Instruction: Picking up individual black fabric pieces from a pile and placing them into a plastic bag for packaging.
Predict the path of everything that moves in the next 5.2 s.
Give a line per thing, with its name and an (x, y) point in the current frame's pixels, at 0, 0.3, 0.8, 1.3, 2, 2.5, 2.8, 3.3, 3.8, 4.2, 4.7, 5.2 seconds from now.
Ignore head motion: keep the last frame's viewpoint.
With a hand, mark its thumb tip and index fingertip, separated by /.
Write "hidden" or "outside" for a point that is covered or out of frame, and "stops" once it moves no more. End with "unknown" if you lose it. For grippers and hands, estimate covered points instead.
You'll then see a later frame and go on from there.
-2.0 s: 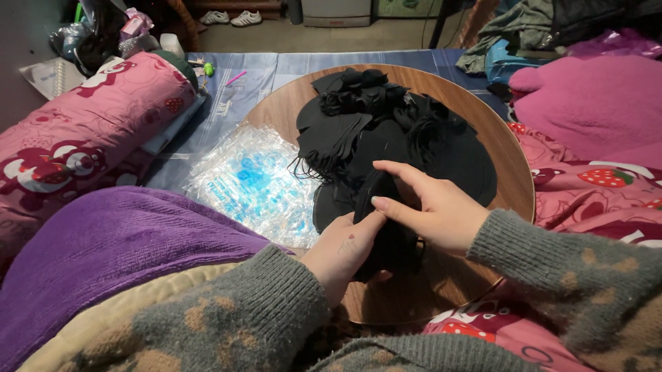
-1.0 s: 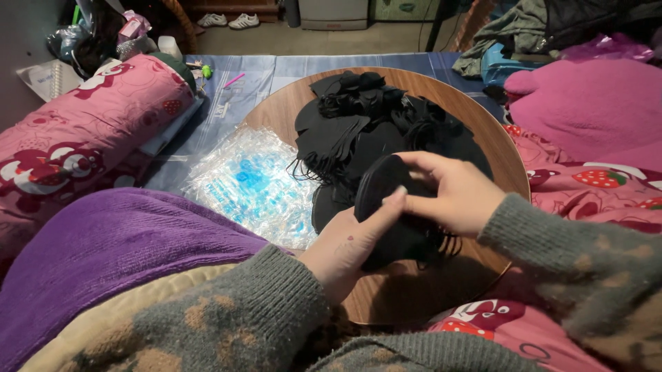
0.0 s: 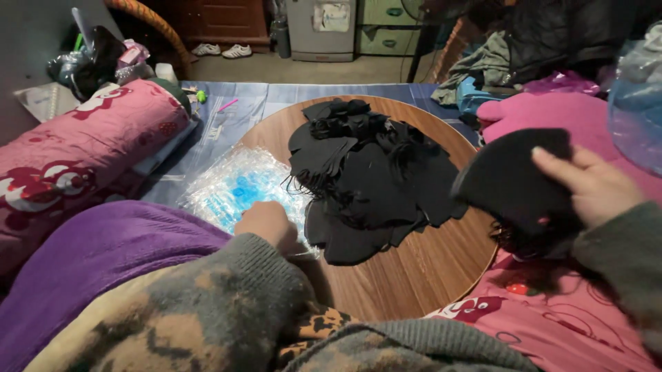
stack of black fabric masks: (517, 188) (485, 198) (479, 202) (474, 203) (403, 270) (429, 207) (415, 213) (419, 272) (421, 278) stops
clear plastic bag: hidden hidden hidden hidden (412, 175) (394, 158) (378, 163) (372, 230) (365, 253) (358, 262) stops
left hand: (296, 225)/(291, 227) (260, 229)/(255, 226) (281, 240)/(269, 224) (266, 228)/(261, 227) (391, 235)/(384, 214) (384, 252)/(378, 254) (355, 199)/(361, 202) (343, 214)/(341, 193) (347, 233)/(352, 182) (348, 236)/(357, 208) (341, 235)/(356, 209) (313, 200)/(321, 214)
right hand: (545, 157)/(535, 153) (510, 171)/(499, 162) (502, 173)/(490, 163) (496, 175)/(484, 167) (409, 233)/(379, 227) (434, 159)/(445, 189) (432, 176)/(424, 171) (409, 241)/(396, 230) (413, 251)/(400, 246) (413, 254)/(400, 250) (413, 250)/(395, 246) (410, 257)/(395, 255)

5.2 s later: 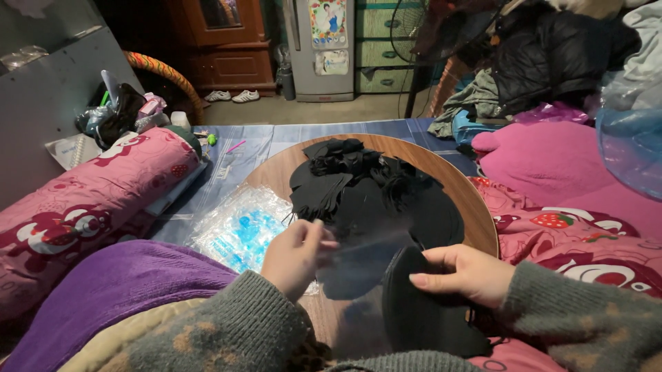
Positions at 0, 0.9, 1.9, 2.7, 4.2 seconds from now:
stack of black fabric masks: (426, 307) (427, 305) (428, 300) (405, 278) (403, 294)
clear plastic bag: (364, 284) (367, 279) (370, 266) (380, 255) (390, 253)
left hand: (321, 227)/(329, 240) (357, 275)/(364, 229) (330, 235)/(347, 247) (357, 249)/(373, 254) (366, 251)/(385, 250)
right hand: (418, 282)/(404, 280) (420, 280)/(407, 278) (420, 272)/(416, 266) (406, 283)/(393, 264) (404, 289)/(383, 262)

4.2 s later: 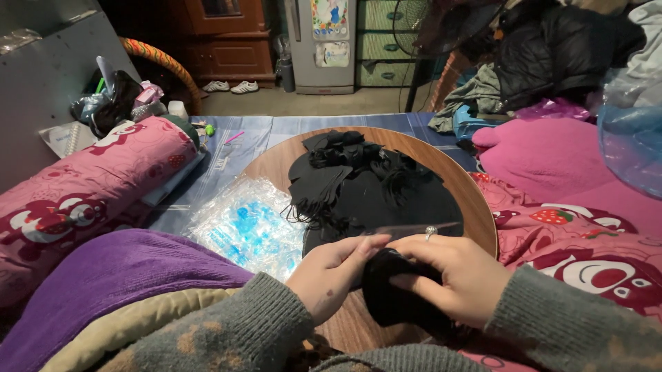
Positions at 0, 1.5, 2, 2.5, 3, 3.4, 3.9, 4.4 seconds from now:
stack of black fabric masks: (405, 289) (424, 268) (425, 259) (426, 269) (418, 261) (435, 263) (415, 260) (406, 269)
clear plastic bag: (393, 248) (379, 227) (377, 216) (380, 218) (386, 231) (391, 222) (417, 252) (409, 263)
left hand: (370, 246)/(388, 245) (387, 271)/(409, 242) (385, 259)/(407, 226) (403, 278)/(428, 241) (414, 274)/(434, 240) (460, 316)/(485, 277) (356, 234)/(350, 217) (361, 240)/(367, 253)
right hand: (407, 284)/(386, 256) (425, 225)/(422, 244) (433, 224)/(425, 217) (425, 233)/(414, 232) (428, 235)/(407, 222) (432, 229)/(417, 227) (425, 251)/(418, 247) (423, 257)/(414, 253)

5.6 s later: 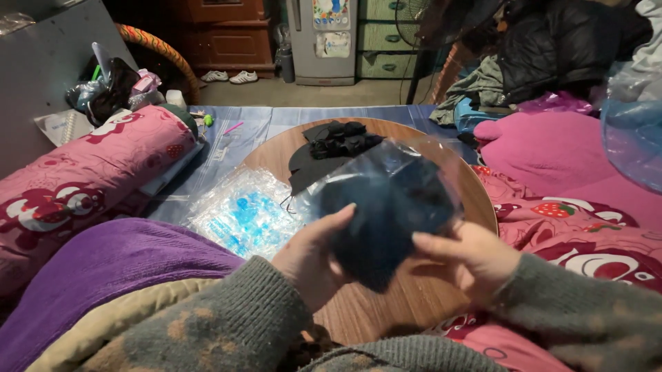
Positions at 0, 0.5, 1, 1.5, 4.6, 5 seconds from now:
stack of black fabric masks: (385, 219) (405, 233) (390, 244) (391, 209) hidden hidden
clear plastic bag: (381, 212) (403, 228) (390, 238) (374, 203) hidden hidden
left hand: (352, 209)/(369, 201) (356, 208)/(398, 227) (369, 229)/(383, 240) (350, 199)/(367, 212) (381, 277)/(382, 294) (377, 275)/(370, 288)
right hand: (421, 244)/(404, 223) (442, 211)/(423, 214) (427, 225)/(411, 228) (423, 228)/(427, 229) unknown

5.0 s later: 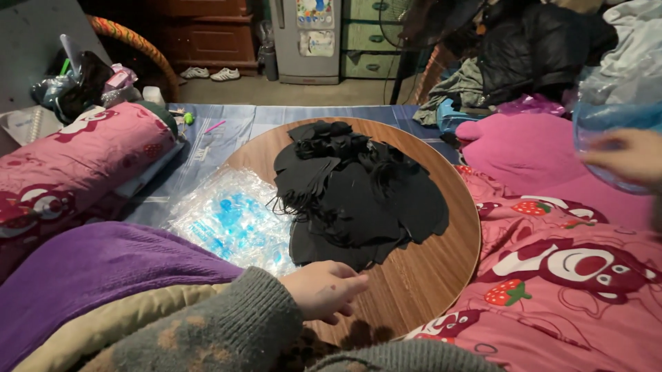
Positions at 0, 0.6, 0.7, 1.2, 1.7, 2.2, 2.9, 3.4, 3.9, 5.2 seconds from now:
black fabric mask: hidden (414, 187) (414, 187) (413, 186) (409, 200) (409, 153) (350, 250) (338, 222) (364, 234) (334, 214)
left hand: (364, 279)/(357, 291) (367, 277)/(362, 288) (368, 277)/(361, 288) (370, 279)/(367, 289) (377, 287)/(371, 296) (374, 272)/(372, 286) (334, 200)/(354, 217) (300, 173)/(357, 197) (336, 228)/(355, 211) (296, 174)/(357, 192)
right hand: (558, 155)/(571, 146) (397, 218)/(404, 186) (400, 214)/(404, 185) (403, 210)/(410, 177) (404, 200)/(426, 176) (426, 157)/(421, 145) (356, 243)/(357, 247) (358, 232)/(352, 236) (371, 218)/(362, 219) (355, 230)/(346, 218)

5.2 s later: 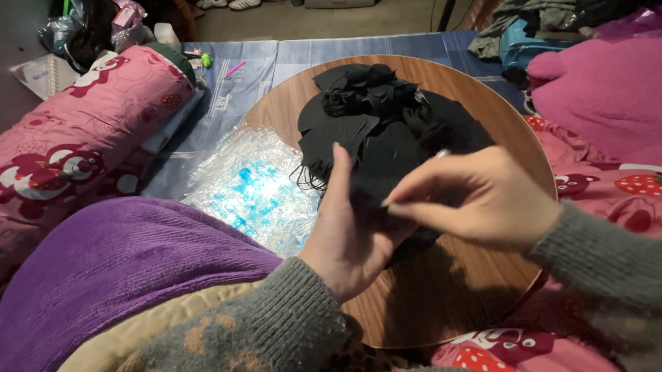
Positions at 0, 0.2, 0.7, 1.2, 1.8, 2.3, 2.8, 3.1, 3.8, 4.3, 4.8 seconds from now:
black fabric mask: (381, 196) (378, 193) (386, 199) (388, 205) (390, 201) (380, 198) (387, 204) (386, 203) (376, 188) (386, 209) (390, 209)
black fabric mask: hidden hidden (470, 184) (475, 183) (466, 126) (419, 206) (433, 219) (436, 218) (436, 206) (429, 180) (410, 190)
left hand: (334, 147)/(408, 167) (352, 174)/(392, 181) (360, 177)/(388, 188) (365, 185)/(396, 197) (370, 181)/(398, 192) (365, 182)/(391, 186) (398, 196)/(420, 208) (397, 191)/(422, 202) (373, 179)/(402, 185) (366, 166)/(415, 173) (355, 152)/(427, 161)
right hand: (407, 216)/(397, 202) (404, 219)/(392, 204) (465, 201)/(498, 160) (471, 189)/(504, 161) (498, 119)/(497, 88) (413, 204)/(401, 201) (439, 179)/(438, 175) (443, 185)/(442, 171) (451, 183)/(463, 183) (457, 138)/(453, 135) (434, 160)/(435, 153)

